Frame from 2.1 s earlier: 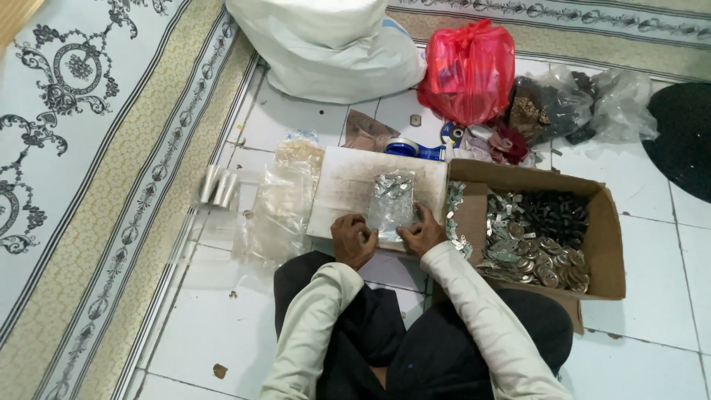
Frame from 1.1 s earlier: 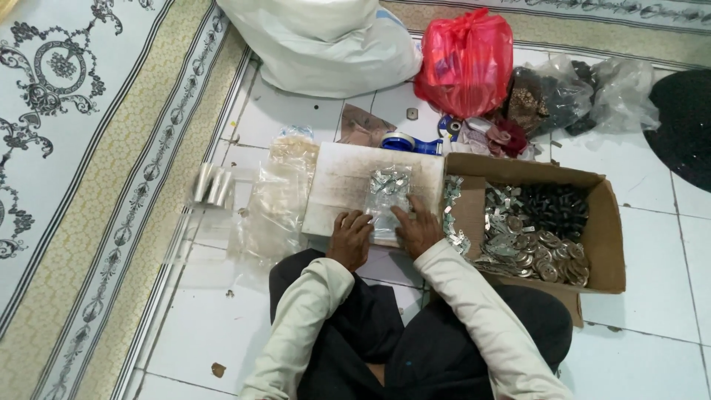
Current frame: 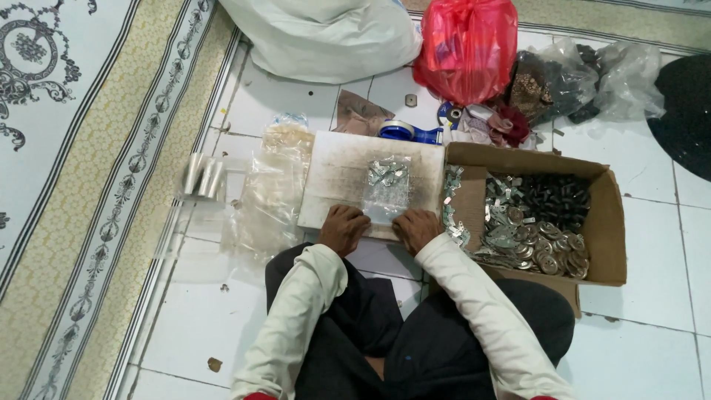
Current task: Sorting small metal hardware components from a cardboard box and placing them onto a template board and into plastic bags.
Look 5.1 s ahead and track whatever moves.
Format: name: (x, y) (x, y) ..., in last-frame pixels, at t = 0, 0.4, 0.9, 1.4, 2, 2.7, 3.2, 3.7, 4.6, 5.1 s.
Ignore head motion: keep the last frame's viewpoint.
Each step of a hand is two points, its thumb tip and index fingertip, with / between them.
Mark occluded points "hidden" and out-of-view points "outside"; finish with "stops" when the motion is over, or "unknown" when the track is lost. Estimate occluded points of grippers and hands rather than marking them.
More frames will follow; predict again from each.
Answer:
left hand: (367, 225)/(368, 222) (367, 220)/(371, 215) (368, 224)/(371, 222) (365, 214)/(370, 209) (367, 214)/(373, 212) (367, 205)/(371, 198) (369, 209)/(372, 206) (370, 196)/(369, 189) (393, 218)/(397, 202) (393, 215)/(396, 202)
right hand: (394, 227)/(396, 222) (397, 222)/(396, 215) (391, 229)/(391, 220) (394, 217)/(392, 210) (398, 215)/(395, 211) (396, 206)/(392, 200) (398, 214)/(394, 208) (398, 198)/(399, 194) (444, 128)/(448, 133) (437, 136)/(434, 135)

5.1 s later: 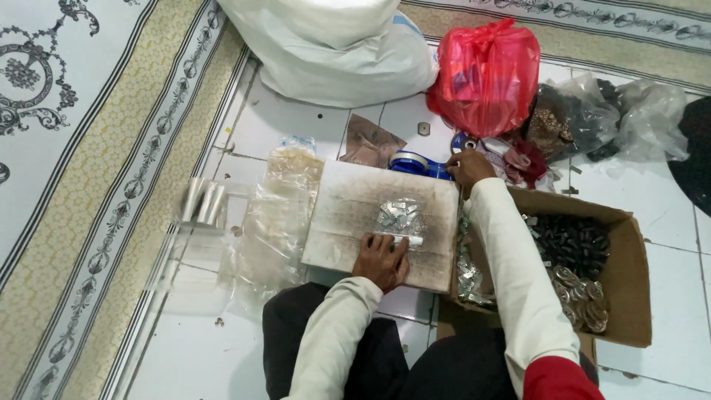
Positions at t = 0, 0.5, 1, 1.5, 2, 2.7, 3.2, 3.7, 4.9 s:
strip of clear tape: hidden hidden hidden (455, 170) (461, 168) (459, 171) (460, 171) (462, 168) (397, 212)
right hand: (449, 169)/(447, 167) (449, 167)/(456, 176) (449, 172)/(463, 174) (448, 168)/(465, 158) (458, 175)/(458, 167) (457, 173)/(459, 177) (459, 179)/(460, 178) (471, 173)/(467, 164) (407, 231)/(400, 213)

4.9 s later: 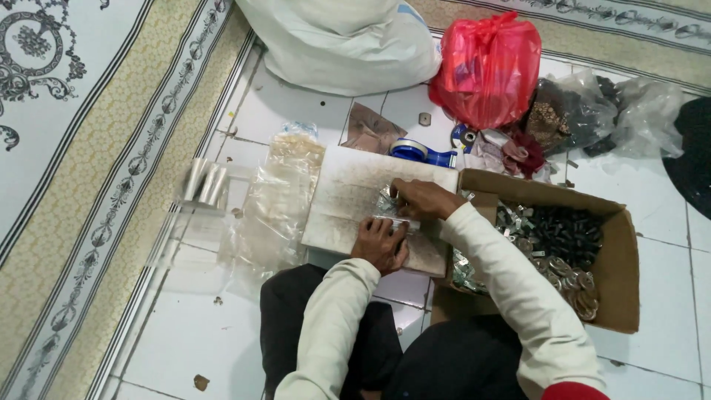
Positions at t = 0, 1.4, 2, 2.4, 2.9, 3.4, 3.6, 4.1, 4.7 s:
clear plastic bag of small metal parts: (390, 207) (387, 206) (400, 206) (398, 208) (398, 207) (401, 215) (405, 219) (348, 252) (258, 205)
left hand: (403, 242)/(405, 228) (403, 248)/(395, 241) (394, 238)/(397, 216) (388, 225)/(388, 218) (391, 225)/(389, 219) (402, 241)/(398, 226) (369, 236)/(365, 223) (329, 253)/(333, 248) (241, 205)/(236, 200)
right hand: (402, 214)/(396, 197) (399, 196)/(401, 187) (417, 228)/(426, 226) (416, 222)/(423, 219) (409, 220)/(429, 217) (409, 224)/(412, 232) (416, 219)/(422, 227) (349, 255)/(349, 253) (257, 204)/(269, 194)

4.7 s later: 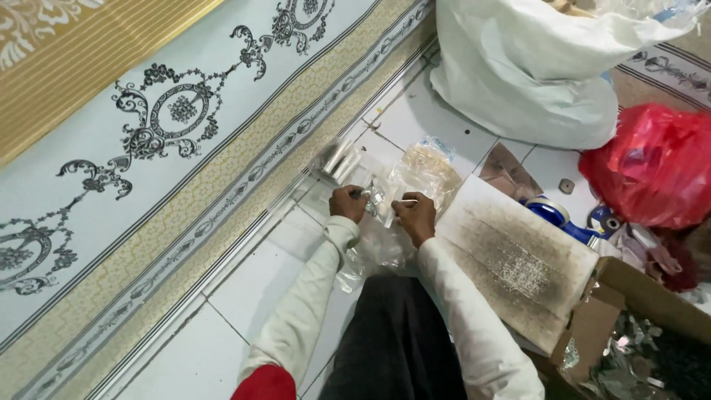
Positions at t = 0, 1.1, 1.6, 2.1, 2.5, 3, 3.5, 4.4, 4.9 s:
clear plastic bag of small metal parts: (379, 201) (358, 174) (358, 180) stops
small silver metal clips: hidden hidden hidden hidden hidden hidden (580, 294) (583, 300) (596, 296)
left hand: (366, 196)/(362, 189) (391, 197)/(387, 187) (479, 306)/(482, 301) (523, 297)/(538, 298) (568, 295)/(574, 292) (573, 288)/(573, 286) (590, 284)/(602, 279) (590, 290)/(583, 288) (596, 285)/(592, 285)
right hand: (392, 203)/(403, 198) (489, 296)/(486, 281) (542, 343)/(547, 331) (602, 318)/(604, 310) (603, 314)/(602, 304) (558, 295)/(567, 277) (573, 298)/(580, 292) (591, 300)/(591, 295) (601, 301)/(594, 299)

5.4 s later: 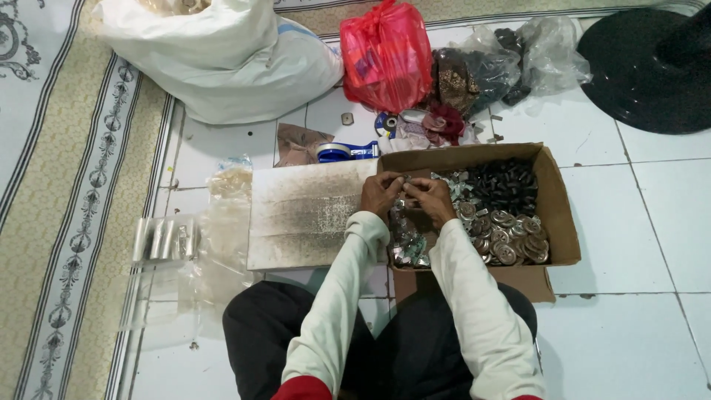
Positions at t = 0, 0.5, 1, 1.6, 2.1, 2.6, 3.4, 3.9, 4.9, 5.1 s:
small silver metal clips: (404, 181) (399, 185) (402, 187) (394, 183) (309, 202) (262, 184) (259, 183) (261, 183) (278, 179) (278, 179)
left hand: (399, 177)/(401, 174) (398, 184)/(397, 179) (399, 187)/(397, 182) (391, 188)/(392, 182) (310, 197)/(313, 193) (270, 184)/(268, 181) (264, 189)/(260, 179) (265, 190)/(260, 183) (404, 183)/(402, 179) (402, 174)/(407, 167)
right hand: (400, 185)/(405, 185) (400, 188)/(404, 182) (402, 193)/(402, 183) (397, 190)/(401, 186) (319, 198)/(324, 195) (270, 184)/(273, 182) (275, 186)/(274, 174) (319, 175)/(312, 162) (406, 197)/(407, 196) (408, 195)/(409, 196)

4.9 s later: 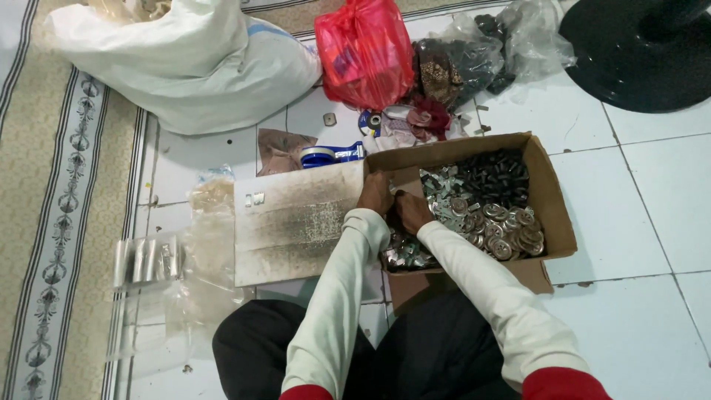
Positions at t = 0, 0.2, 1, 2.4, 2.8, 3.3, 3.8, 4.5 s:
small silver metal clips: hidden hidden (403, 177) (397, 186) (395, 182) (395, 181) (370, 192) (275, 196)
left hand: (392, 189)/(389, 185) (388, 182)/(393, 173) (391, 186)/(388, 180) (391, 188)/(385, 179) (388, 185)/(386, 178) (391, 182)/(387, 177) (363, 193)/(359, 189) (276, 200)/(269, 196)
right hand: (395, 204)/(396, 203) (396, 203)/(398, 203) (403, 178)/(403, 173) (396, 186)/(400, 184) (399, 178)/(398, 176) (402, 183)/(404, 174) (378, 193)/(379, 186) (283, 197)/(279, 188)

